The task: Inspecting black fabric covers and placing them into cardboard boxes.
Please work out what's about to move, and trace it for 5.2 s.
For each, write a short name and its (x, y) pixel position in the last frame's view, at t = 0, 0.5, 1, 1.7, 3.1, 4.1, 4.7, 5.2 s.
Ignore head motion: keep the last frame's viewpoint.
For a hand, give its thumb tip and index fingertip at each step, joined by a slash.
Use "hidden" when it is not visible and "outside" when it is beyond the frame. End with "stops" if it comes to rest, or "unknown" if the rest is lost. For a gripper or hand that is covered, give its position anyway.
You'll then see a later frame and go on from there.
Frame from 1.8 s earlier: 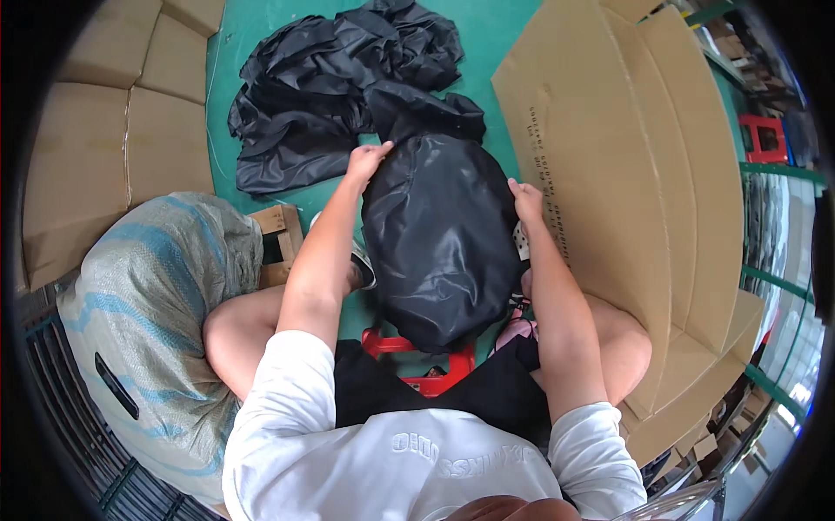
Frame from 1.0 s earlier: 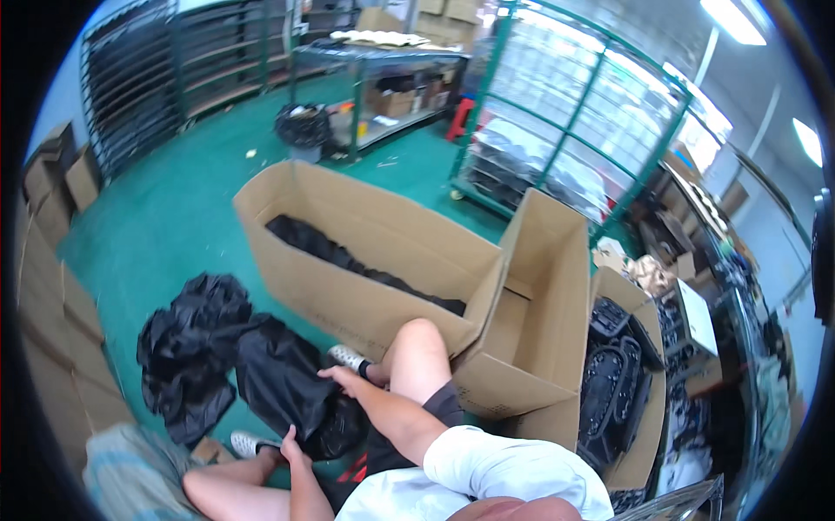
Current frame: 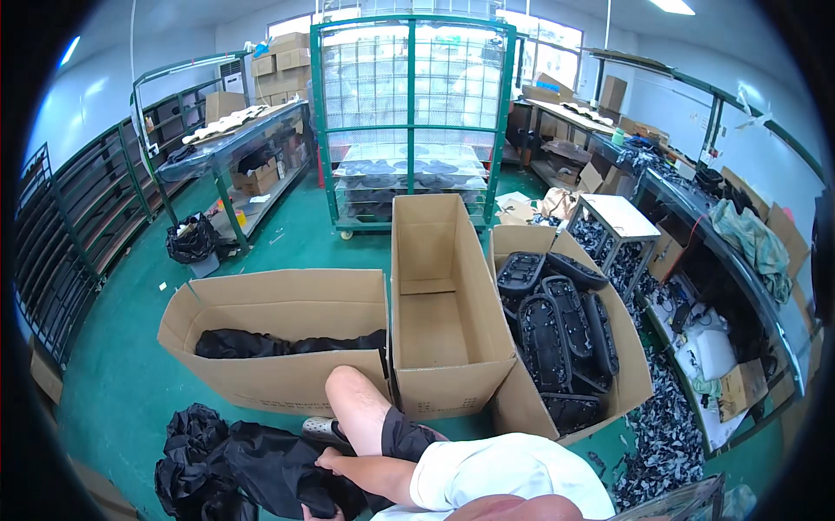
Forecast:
black fabric cover: (280, 472) (285, 470) (290, 471) (292, 476) (310, 479) (304, 464) (305, 475) (304, 473)
left hand: (303, 501)/(310, 496) (338, 509)/(331, 505) (327, 505)/(323, 503) outside outside outside/(345, 517) outside unknown
right hand: (312, 462)/(322, 457) (315, 470)/(318, 469) (326, 456)/(330, 456) (361, 494)/(366, 494) (380, 477)/(388, 481) (376, 445)/(378, 450) (361, 448)/(369, 451) (377, 465)/(384, 468)

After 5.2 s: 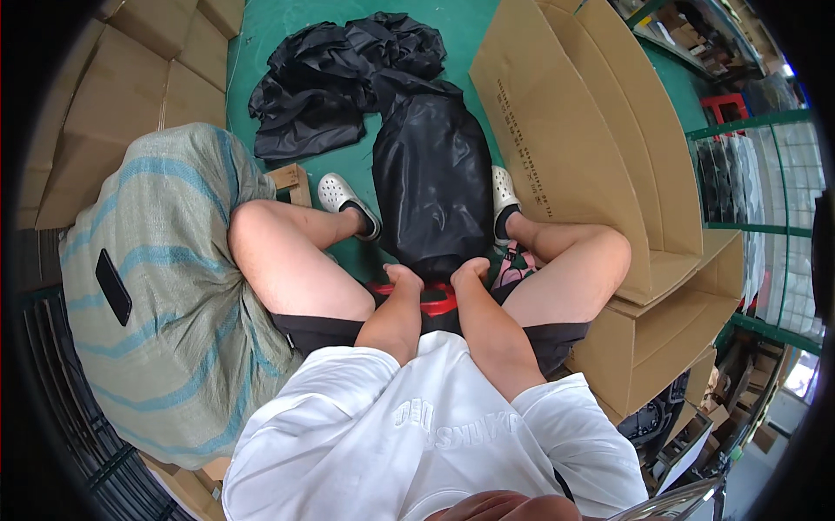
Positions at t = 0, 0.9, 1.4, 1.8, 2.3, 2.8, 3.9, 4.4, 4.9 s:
right hand: (477, 263)/(472, 266) (481, 264)/(477, 268) (482, 253)/(469, 242) (487, 257)/(481, 257) (450, 268)/(447, 268) (440, 273)/(440, 268) (450, 154)/(466, 127) (461, 124)/(479, 105) (426, 122)/(425, 103)

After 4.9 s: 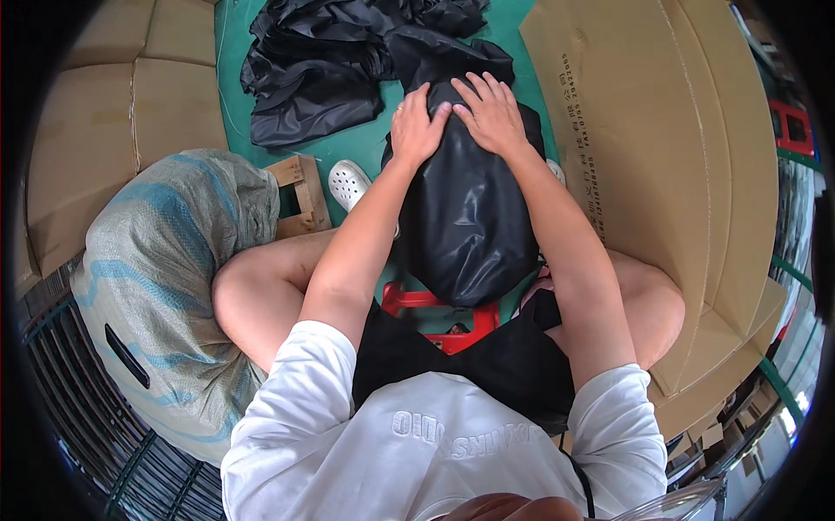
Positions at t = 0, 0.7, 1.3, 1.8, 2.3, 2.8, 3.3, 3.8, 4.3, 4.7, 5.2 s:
left hand: (446, 107)/(430, 86) (398, 135)/(401, 143) (451, 117)/(427, 90) (494, 133)/(464, 90) unknown
right hand: (459, 108)/(458, 79) (478, 97)/(494, 74) (519, 96)/(513, 104) (520, 97)/(515, 113) (528, 103)/(521, 109) (519, 102)/(514, 113) (511, 113)/(535, 97) (471, 179)/(491, 147) (462, 202)/(479, 170) (475, 205)/(492, 172) (477, 206)/(493, 173)

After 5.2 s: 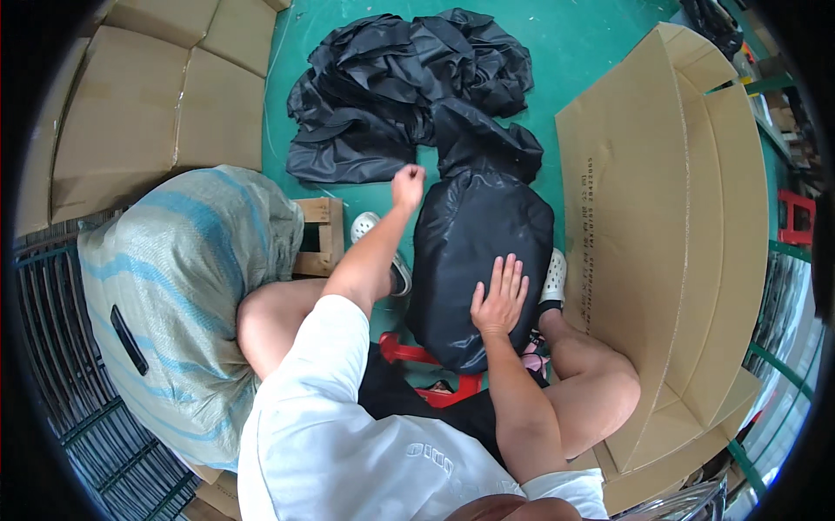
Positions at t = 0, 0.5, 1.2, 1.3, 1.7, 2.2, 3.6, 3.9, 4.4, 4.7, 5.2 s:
black fabric cover: (483, 141) (488, 138) (455, 179) (447, 187) (128, 354) (531, 486) (629, 436) (617, 444) (606, 458) (619, 451) (636, 463)
left hand: (424, 172)/(419, 173) (451, 128)/(442, 136) (398, 111)/(396, 120) (376, 101)/(380, 109) outside (433, 429)/(415, 393) (551, 235)/(553, 213) (542, 238)/(545, 211) (520, 199)/(525, 232) (519, 212)/(531, 224) (527, 206)/(551, 231)

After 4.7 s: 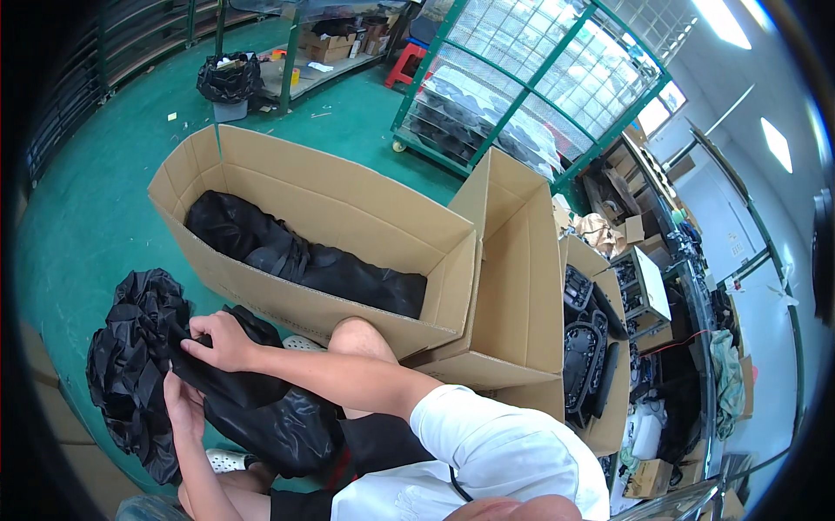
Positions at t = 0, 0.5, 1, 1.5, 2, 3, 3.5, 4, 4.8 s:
black fabric cover: (228, 371) (226, 362) (211, 396) (214, 402) (209, 395) (224, 378) (214, 351) (199, 371) (229, 388)
left hand: (167, 362)/(181, 359) (159, 357)/(185, 350) (182, 384)/(176, 358) (173, 399)/(176, 386) (164, 393)/(164, 376) (180, 361)/(181, 341) (195, 378)/(203, 371) (136, 387)/(155, 380) (185, 383)/(195, 364)
right hand: (187, 345)/(206, 342) (196, 385)/(208, 372) (202, 397)/(213, 380) (203, 393)/(182, 353) (199, 378)/(204, 387) (224, 310)/(211, 337) (238, 257)/(209, 277) (247, 252)/(218, 283) (227, 289)/(214, 318)

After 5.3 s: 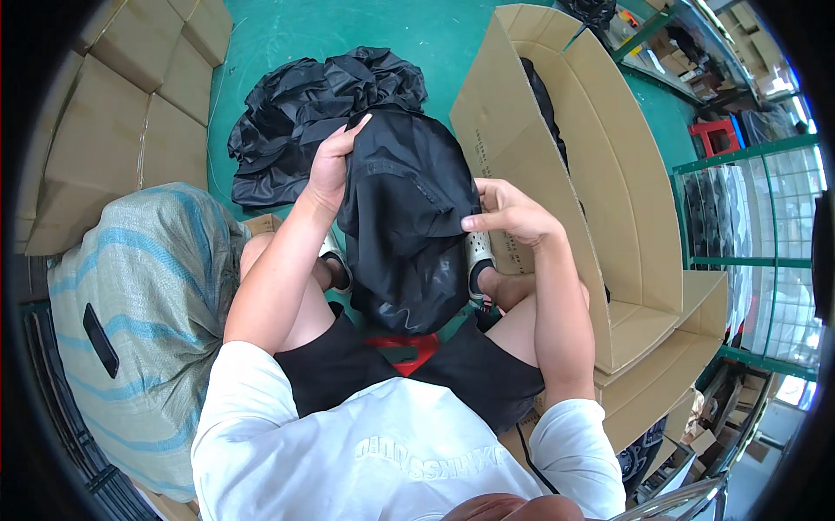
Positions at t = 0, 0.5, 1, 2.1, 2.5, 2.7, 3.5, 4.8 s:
black fabric cover: (407, 195) (417, 194) (428, 175) (399, 266) (406, 235) (408, 243) (409, 239) (418, 221)
left hand: (362, 126)/(382, 119) (364, 121)/(379, 124) (383, 125)/(392, 129) (336, 173)/(345, 187) (363, 151)/(368, 156) (364, 168)/(366, 175) (356, 228)/(362, 235) (367, 305)/(371, 306)
right hand: (466, 226)/(449, 200) (489, 167)/(493, 163) (522, 143)/(517, 142) (475, 181)/(471, 178) (454, 161)/(451, 159) (450, 168)/(451, 167) (469, 223)/(475, 228) (478, 289)/(484, 290)

